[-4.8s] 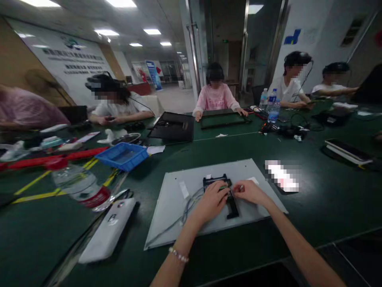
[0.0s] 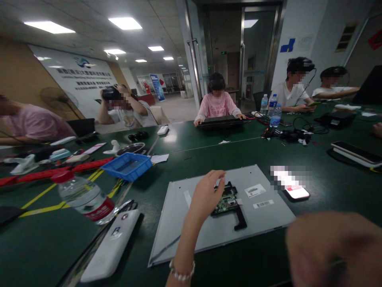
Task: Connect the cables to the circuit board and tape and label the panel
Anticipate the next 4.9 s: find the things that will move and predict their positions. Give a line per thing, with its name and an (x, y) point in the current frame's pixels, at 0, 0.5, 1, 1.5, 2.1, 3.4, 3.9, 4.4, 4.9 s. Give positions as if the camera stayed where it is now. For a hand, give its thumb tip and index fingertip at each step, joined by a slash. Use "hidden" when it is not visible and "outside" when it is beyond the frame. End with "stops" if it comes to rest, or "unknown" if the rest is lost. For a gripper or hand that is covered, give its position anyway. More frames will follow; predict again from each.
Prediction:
small white tape piece: hidden hidden hidden (211, 180) (212, 177) (212, 178) (213, 179) (227, 179) (240, 180)
short white tape piece: hidden (240, 197) (250, 193) (249, 193) (249, 192) (250, 193) hidden hidden hidden
left hand: (223, 180)/(227, 175) (214, 188)/(215, 189) (215, 179)/(216, 182) (213, 184)/(213, 181) (210, 178)/(212, 173) (218, 213)/(215, 185) stops

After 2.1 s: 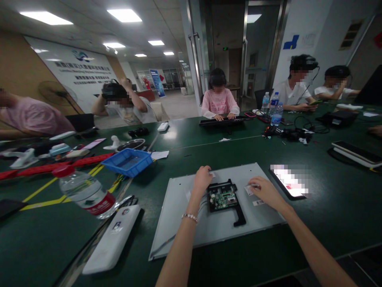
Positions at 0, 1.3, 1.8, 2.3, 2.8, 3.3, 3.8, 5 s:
small white tape piece: (212, 174) (212, 175) (213, 176) (227, 177) (240, 177) (240, 177) (240, 177) hidden
left hand: (210, 175)/(212, 170) (218, 209)/(215, 183) stops
right hand: (252, 188)/(247, 185) (248, 187)/(244, 184) (214, 178)/(212, 172) (236, 175)/(236, 176) (250, 183)/(247, 183) (253, 191)/(248, 191) (254, 190)/(250, 189) (228, 180)/(226, 182)

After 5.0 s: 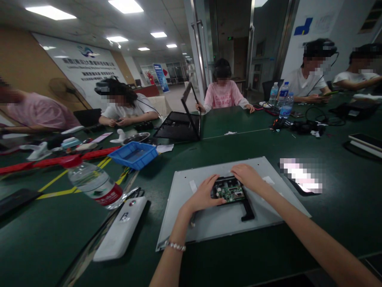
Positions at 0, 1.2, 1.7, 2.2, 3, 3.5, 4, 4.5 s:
short white tape piece: hidden hidden hidden hidden (260, 182) (263, 182) (266, 180) (252, 186)
left hand: (225, 203)/(221, 176) (225, 203)/(221, 176) (225, 203)/(220, 176) (225, 202)/(221, 176) (225, 203)/(222, 173) (229, 199)/(228, 175) (240, 204)/(244, 184) (241, 201)/(244, 186)
right hand: (234, 173)/(232, 175) (231, 176)/(230, 178) (233, 176)/(229, 177) (232, 174)/(230, 176) (263, 184)/(258, 179) (266, 185)/(263, 181) (269, 183)/(262, 182) (255, 185)/(252, 186)

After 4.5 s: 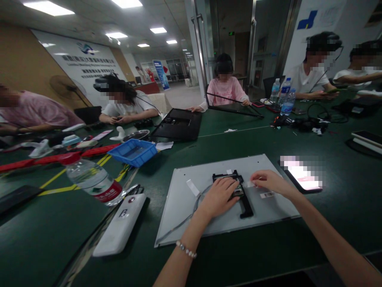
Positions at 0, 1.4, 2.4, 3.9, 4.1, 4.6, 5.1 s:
short white tape piece: (251, 184) (246, 189) stops
left hand: (239, 199)/(242, 184) (245, 202)/(247, 192) (244, 201)/(248, 194) (244, 201)/(248, 194) (243, 201)/(248, 193) (244, 201)/(249, 192) (243, 201)/(248, 187)
right hand: (253, 183)/(251, 184) (249, 192)/(247, 190) (248, 189)/(245, 189) (249, 183)/(245, 184) (248, 184)/(245, 185) (248, 189)/(245, 183) (249, 190)/(245, 188)

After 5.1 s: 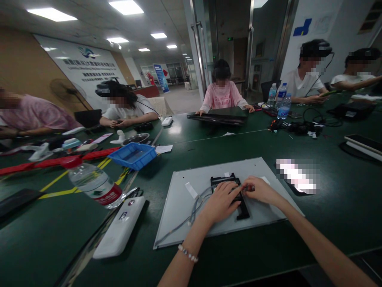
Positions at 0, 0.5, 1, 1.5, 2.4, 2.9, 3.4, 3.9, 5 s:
long white tape strip: (191, 191) (191, 191) (191, 191) (191, 191) (191, 195) (191, 192) (200, 203) (196, 203) (199, 207)
left hand: (240, 203)/(245, 190) (237, 199)/(241, 187) (239, 201)/(244, 191) (239, 204)/(244, 194) (196, 199)/(196, 191) (195, 200)/(198, 203) (203, 210)/(207, 203) (194, 214)/(194, 202) (197, 209)/(198, 200)
right hand: (246, 193)/(242, 191) (246, 189)/(243, 188) (245, 190)/(242, 191) (244, 192)/(241, 190) (246, 184)/(242, 185) (244, 181)/(240, 180) (209, 210)/(195, 197) (207, 209)/(200, 210) (200, 257)/(200, 215)

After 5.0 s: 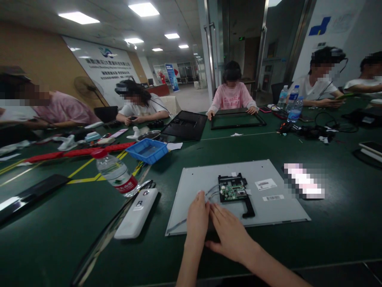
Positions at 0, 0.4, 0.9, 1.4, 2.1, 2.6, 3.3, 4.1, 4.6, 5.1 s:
short white tape piece: (248, 191) (248, 191) (248, 191) (248, 191) (248, 191) (248, 191) (249, 190) (255, 186) stops
left hand: (205, 203)/(206, 195) (207, 202)/(206, 193) (205, 203)/(204, 196) (201, 204)/(205, 197) (202, 202)/(204, 196) (203, 203)/(205, 197) (222, 189)/(224, 179) (233, 167)/(234, 169) (235, 171)/(236, 169) (210, 203)/(209, 191)
right hand: (207, 246)/(208, 209) (208, 242)/(208, 209) (209, 233)/(208, 209) (212, 225)/(207, 213) (213, 223)/(205, 207) (213, 224)/(205, 208) (255, 194)/(249, 187) (259, 184)/(258, 186) stops

